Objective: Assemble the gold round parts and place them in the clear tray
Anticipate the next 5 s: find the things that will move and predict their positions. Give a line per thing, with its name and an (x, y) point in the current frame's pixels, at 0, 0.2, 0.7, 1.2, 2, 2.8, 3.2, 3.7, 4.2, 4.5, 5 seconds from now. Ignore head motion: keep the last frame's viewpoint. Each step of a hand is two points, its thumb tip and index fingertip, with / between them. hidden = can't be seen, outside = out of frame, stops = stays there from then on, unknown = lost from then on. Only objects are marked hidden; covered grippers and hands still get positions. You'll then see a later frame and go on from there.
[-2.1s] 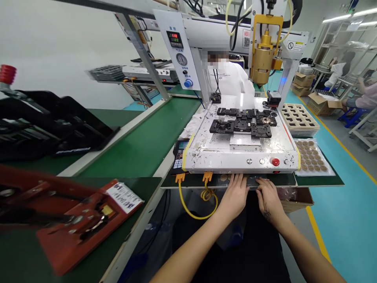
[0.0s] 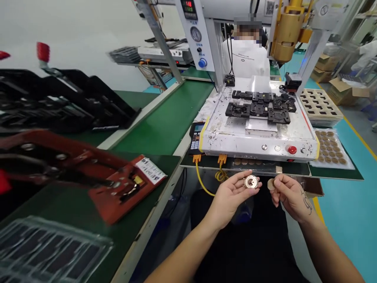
gold round watch case: (251, 182) (251, 186) (252, 191) (250, 192) (252, 194) (251, 192) (245, 187) (239, 191) (202, 187) (175, 178) (140, 179)
gold back cover disc: (271, 185) (272, 187) (269, 192) (267, 193) (253, 195) (252, 191) (247, 186) (240, 191) (206, 185) (182, 175) (146, 177)
red-handled toggle press lever: (4, 182) (4, 182) (4, 182) (4, 182) (4, 182) (4, 182) (4, 182) (4, 182) (4, 182) outside outside
left hand: (256, 189)/(252, 174) (249, 184)/(253, 177) (248, 188)/(254, 181) (245, 191)/(252, 181) (248, 193)/(254, 182) (250, 198)/(253, 185) (244, 192)/(241, 179) (239, 194)/(239, 193) (169, 195)/(171, 184) outside outside
right hand: (275, 181)/(276, 187) (274, 184)/(276, 190) (272, 187)/(274, 194) (270, 189)/(272, 196) (257, 192)/(261, 198) (255, 194)/(260, 195) (249, 189)/(252, 191) (241, 193)/(242, 189) (211, 193)/(201, 180) (183, 184)/(176, 169) (140, 186)/(141, 173)

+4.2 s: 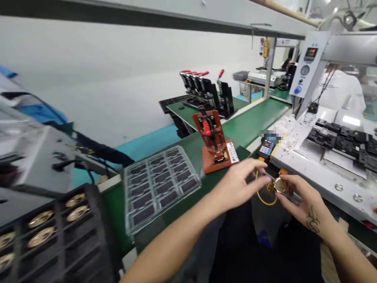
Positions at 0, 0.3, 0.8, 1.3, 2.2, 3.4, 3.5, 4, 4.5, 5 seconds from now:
gold round watch case: (219, 159) (219, 159) (219, 159) (205, 157) (163, 151) (235, 179) (237, 180) (241, 183) stops
gold round watch case: (280, 186) (268, 168) (237, 156) (228, 151) (218, 158) stops
gold back cover disc: (280, 186) (268, 168) (238, 156) (229, 151) hidden hidden hidden hidden hidden hidden
red-handled toggle press lever: (206, 126) (204, 130) (202, 96) (202, 96) (194, 86) (204, 128) stops
left hand: (269, 177)/(268, 170) (225, 128)/(208, 139) (196, 128)/(197, 132) unknown
right hand: (279, 194)/(279, 180) (266, 174)/(267, 162) (234, 160)/(235, 152) (226, 156)/(226, 151) (187, 60)/(188, 82) (243, 179)/(235, 177) (245, 180)/(237, 178) (250, 183)/(240, 180) stops

